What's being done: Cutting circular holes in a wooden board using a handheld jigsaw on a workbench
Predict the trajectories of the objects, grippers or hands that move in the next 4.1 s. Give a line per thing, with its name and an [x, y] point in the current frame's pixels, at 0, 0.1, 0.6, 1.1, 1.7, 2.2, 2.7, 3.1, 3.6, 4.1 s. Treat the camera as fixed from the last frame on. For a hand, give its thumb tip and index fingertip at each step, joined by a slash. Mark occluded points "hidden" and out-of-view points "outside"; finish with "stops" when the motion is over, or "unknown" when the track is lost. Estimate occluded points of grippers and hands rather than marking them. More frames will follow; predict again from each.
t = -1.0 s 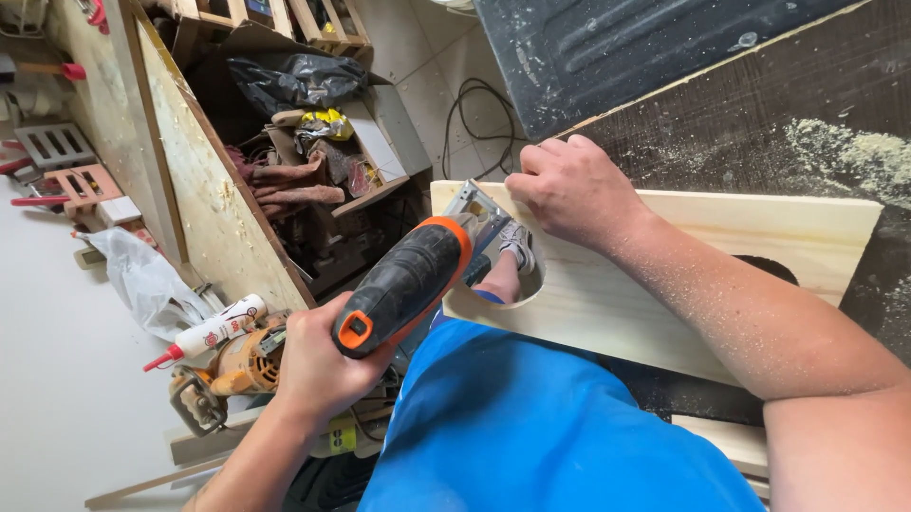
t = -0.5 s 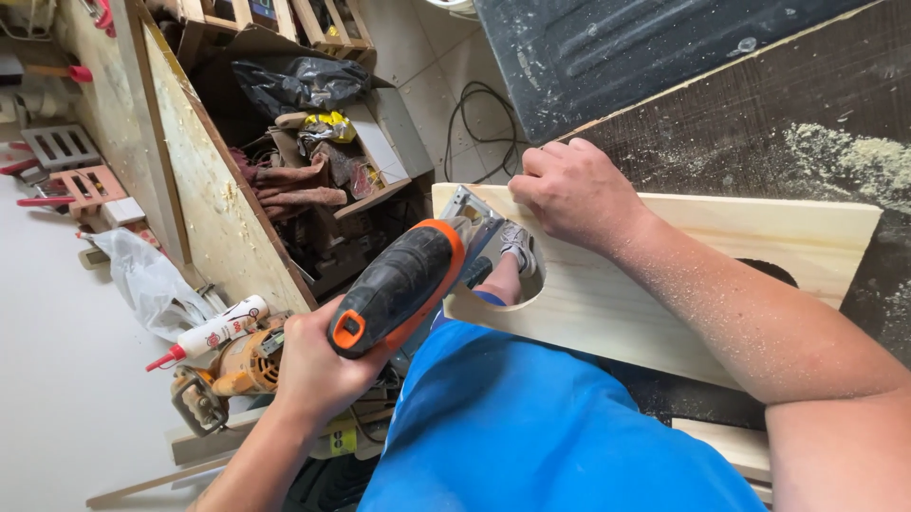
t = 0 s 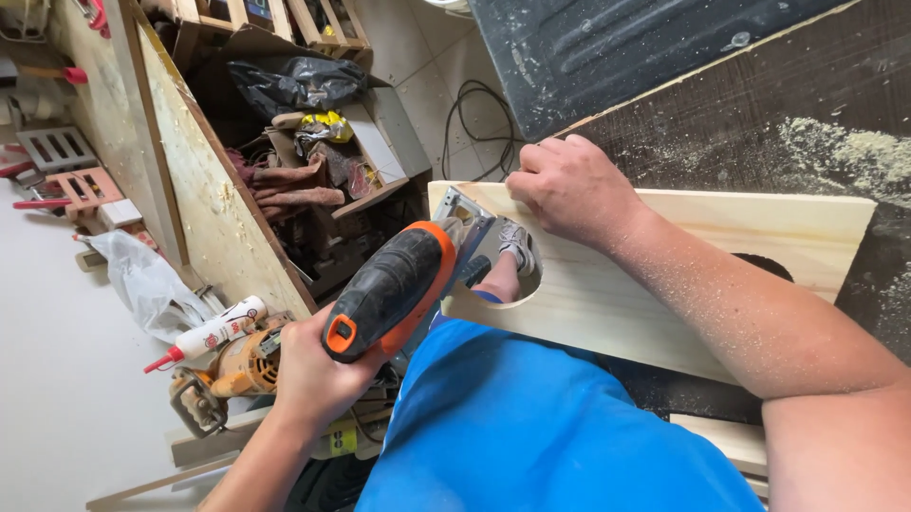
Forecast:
black and orange jigsaw: [403, 279] [402, 279] [409, 274] [409, 271] [404, 277] [396, 284] [409, 274] [415, 277] [299, 359] [275, 362]
wooden board with two round holes: [635, 276] [635, 277] [634, 276] [636, 277] [636, 277] [634, 276] [634, 276] [634, 280] [600, 283] [571, 279]
left hand: [378, 343]/[371, 338] [383, 341]/[369, 339] [379, 341]/[376, 331] [376, 337]/[371, 330] [379, 343]/[370, 338] [376, 351]/[364, 344] [377, 345]/[369, 337] [378, 346]/[371, 337] [291, 432]/[263, 448] [274, 403]/[256, 418]
right hand: [524, 182]/[530, 195] [533, 187]/[532, 195] [519, 177]/[529, 192] [521, 180]/[529, 192] [525, 182]/[530, 192] [537, 187]/[532, 194] [535, 186]/[533, 195] [517, 178]/[531, 193] [508, 247]/[521, 193] [536, 227]/[525, 179]

